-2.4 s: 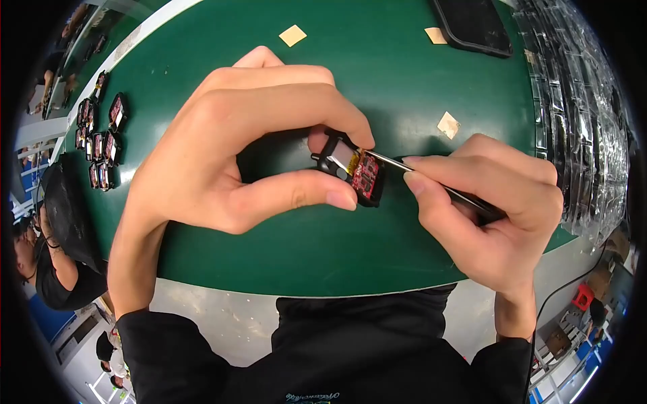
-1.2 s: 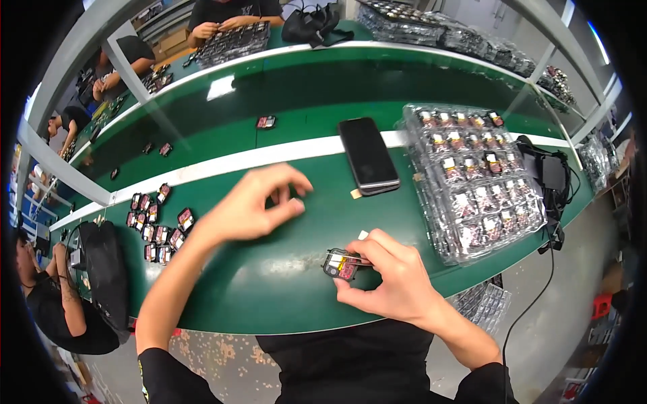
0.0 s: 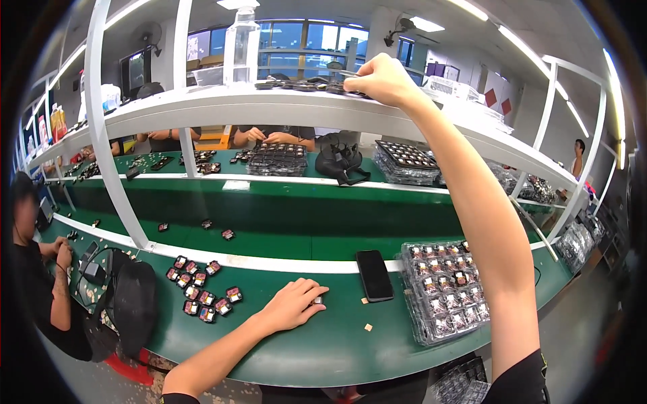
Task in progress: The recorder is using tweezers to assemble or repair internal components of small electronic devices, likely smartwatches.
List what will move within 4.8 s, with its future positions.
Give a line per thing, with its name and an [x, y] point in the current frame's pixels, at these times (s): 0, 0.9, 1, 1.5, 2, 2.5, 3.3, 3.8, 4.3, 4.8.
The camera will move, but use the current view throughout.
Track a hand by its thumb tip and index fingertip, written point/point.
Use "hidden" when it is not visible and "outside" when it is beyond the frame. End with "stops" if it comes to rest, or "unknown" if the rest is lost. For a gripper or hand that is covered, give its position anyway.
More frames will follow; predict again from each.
metal tweezers: [351, 75] [210, 398] [192, 389] [360, 327] [364, 337] [362, 336] [362, 338] [362, 340] [360, 338] [339, 334]
open smartwatch case with red circuit board: [317, 300] [319, 299] [321, 306] [327, 316] [336, 335] [335, 334] [332, 336] [333, 337] [333, 335] [325, 338]
left hand: [323, 308]/[325, 290] [324, 310]/[320, 289] [325, 319]/[327, 294] [323, 333]/[318, 304] [331, 350]/[335, 326] [330, 351]/[334, 324] [323, 353]/[329, 327] [325, 353]/[331, 329] [327, 350]/[331, 329] [314, 356]/[322, 330]
right hand: [344, 87]/[359, 87] outside outside [361, 333]/[357, 327] [361, 337]/[360, 333] [357, 338]/[356, 332] [359, 340]/[355, 331] [358, 342]/[355, 335] [356, 339]/[354, 332] [334, 344]/[338, 329]

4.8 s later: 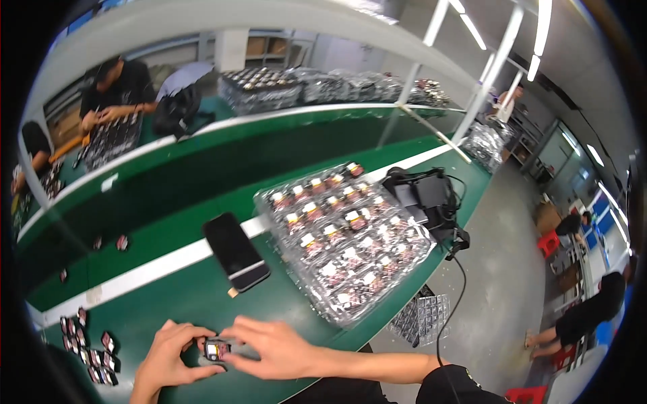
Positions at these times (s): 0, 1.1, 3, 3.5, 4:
metal tweezers: [228, 340] [384, 174] hidden [283, 343] [273, 342]
open smartwatch case with red circuit board: [216, 349] [379, 183] hidden [353, 207] hidden
open smartwatch case with red circuit board: [122, 242] [136, 225] hidden [240, 348] [226, 343]
left hand: [221, 371]/[211, 338] [143, 233]/[141, 218] unknown
right hand: [229, 355]/[224, 334] [376, 188]/[388, 183] [246, 327]/[238, 323] [276, 345]/[271, 340] [271, 344]/[266, 339]

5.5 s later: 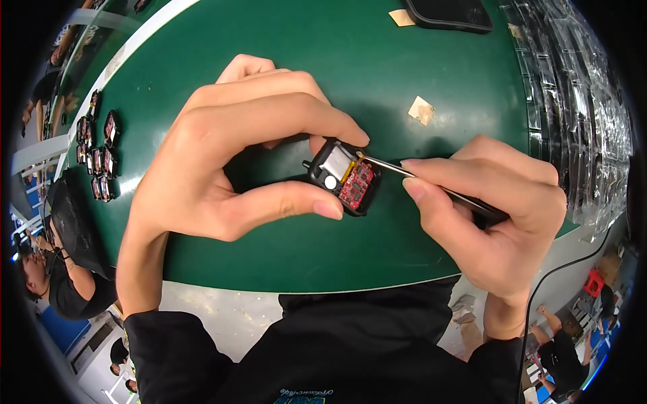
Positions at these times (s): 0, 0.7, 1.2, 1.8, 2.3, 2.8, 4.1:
metal tweezers: [430, 186] [431, 189] [433, 191] [432, 189] [425, 193] [434, 164] [393, 170]
open smartwatch case with red circuit board: [344, 177] [342, 179] [345, 181] [344, 179] [342, 178] [352, 168] [357, 174]
left hand: [333, 241]/[336, 138] [333, 242]/[333, 147] [335, 241]/[333, 147] [332, 243]/[333, 143] [330, 240]/[332, 147] [335, 208]/[360, 143] outside
right hand: [427, 190]/[417, 167] [423, 189]/[415, 168] [422, 191]/[415, 170] [421, 189]/[412, 167] [419, 192]/[407, 172] [421, 177]/[429, 153] [347, 202]/[377, 156]

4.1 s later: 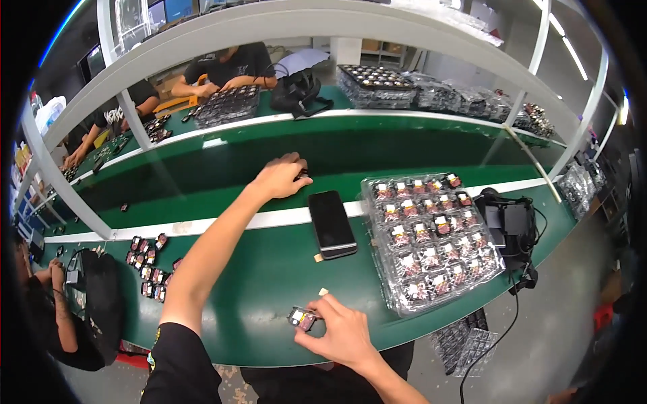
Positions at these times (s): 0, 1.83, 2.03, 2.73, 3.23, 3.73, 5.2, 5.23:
open smartwatch case with red circuit board: [301, 174] [294, 323] [297, 323] [296, 322] stops
left hand: [304, 181]/[298, 171] [291, 342]/[292, 308] [290, 343]/[292, 306] [291, 342]/[291, 305] [292, 343]/[290, 305] [290, 343]/[288, 305] [292, 332]/[294, 307] [293, 332]/[295, 308]
right hand: [297, 330]/[309, 311] [322, 328]/[318, 319] [321, 326]/[317, 317] [320, 325]/[315, 316] [318, 326]/[312, 316] [317, 327]/[313, 320] [320, 315]/[322, 311] [321, 315]/[322, 312]

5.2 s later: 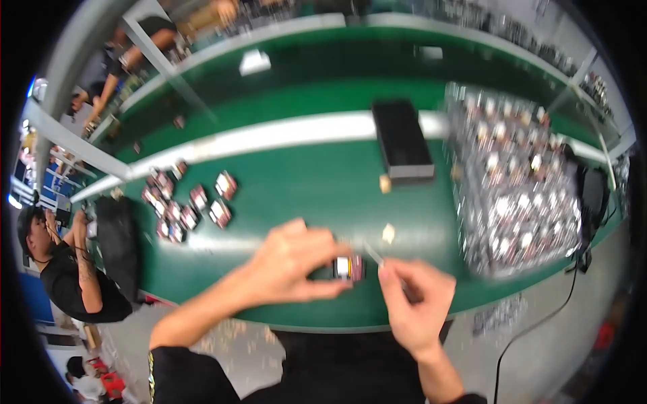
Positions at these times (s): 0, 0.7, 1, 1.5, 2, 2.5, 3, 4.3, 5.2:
metal tweezers: [386, 267] [382, 247] [382, 247] [383, 245] [390, 248] [387, 257] [411, 261] [386, 263] [392, 272]
open smartwatch case with red circuit board: [179, 121] [179, 121] [179, 121] [179, 121] [222, 141] [285, 171] [339, 234] [349, 256] [346, 265]
right hand: [382, 269]/[384, 265] [385, 254]/[385, 250] [385, 253]/[385, 250] [386, 252]/[384, 249] [394, 255]/[390, 251] [386, 265]/[384, 254] [406, 268]/[406, 255] [391, 267]/[387, 252] [388, 275]/[384, 263]

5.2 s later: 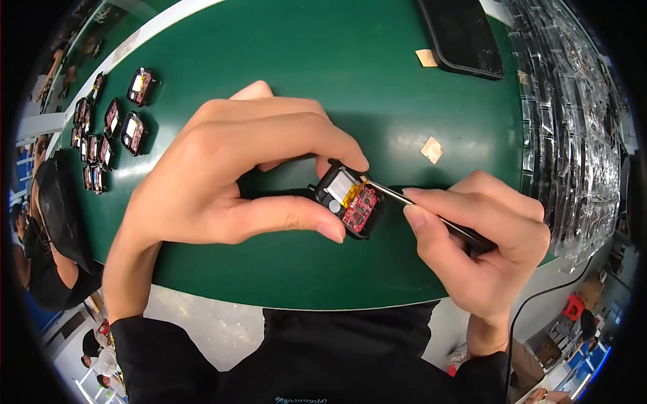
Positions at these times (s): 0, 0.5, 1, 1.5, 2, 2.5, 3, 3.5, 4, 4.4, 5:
metal tweezers: [427, 213] [424, 216] [423, 219] [425, 169] [394, 202] [586, 241] [607, 104] [450, 270] [432, 219] [436, 216] [455, 192]
open smartwatch case with red circuit board: [348, 200] [347, 203] [344, 202] [349, 188] [356, 200] [568, 227] [597, 93] [605, 97] stops
open smartwatch case with red circuit board: [85, 73] [85, 73] [85, 73] [85, 73] [85, 73] [106, 47] [134, 20] [309, 118] stops
left hand: [321, 252]/[336, 161] [327, 250]/[340, 175] [329, 251]/[339, 175] [332, 229]/[357, 165] [297, 188]/[350, 132] [143, 18]/[135, 14] [145, 16]/[138, 7] [323, 168]/[354, 91] unknown
right hand: [418, 217]/[416, 196] [410, 217]/[406, 198] [409, 214]/[406, 195] [420, 184]/[429, 163] [356, 225]/[381, 180] [539, 247]/[601, 214] [599, 96]/[603, 106] [424, 268]/[447, 250] [399, 204]/[415, 208] [399, 201]/[417, 210] [435, 189]/[446, 168]

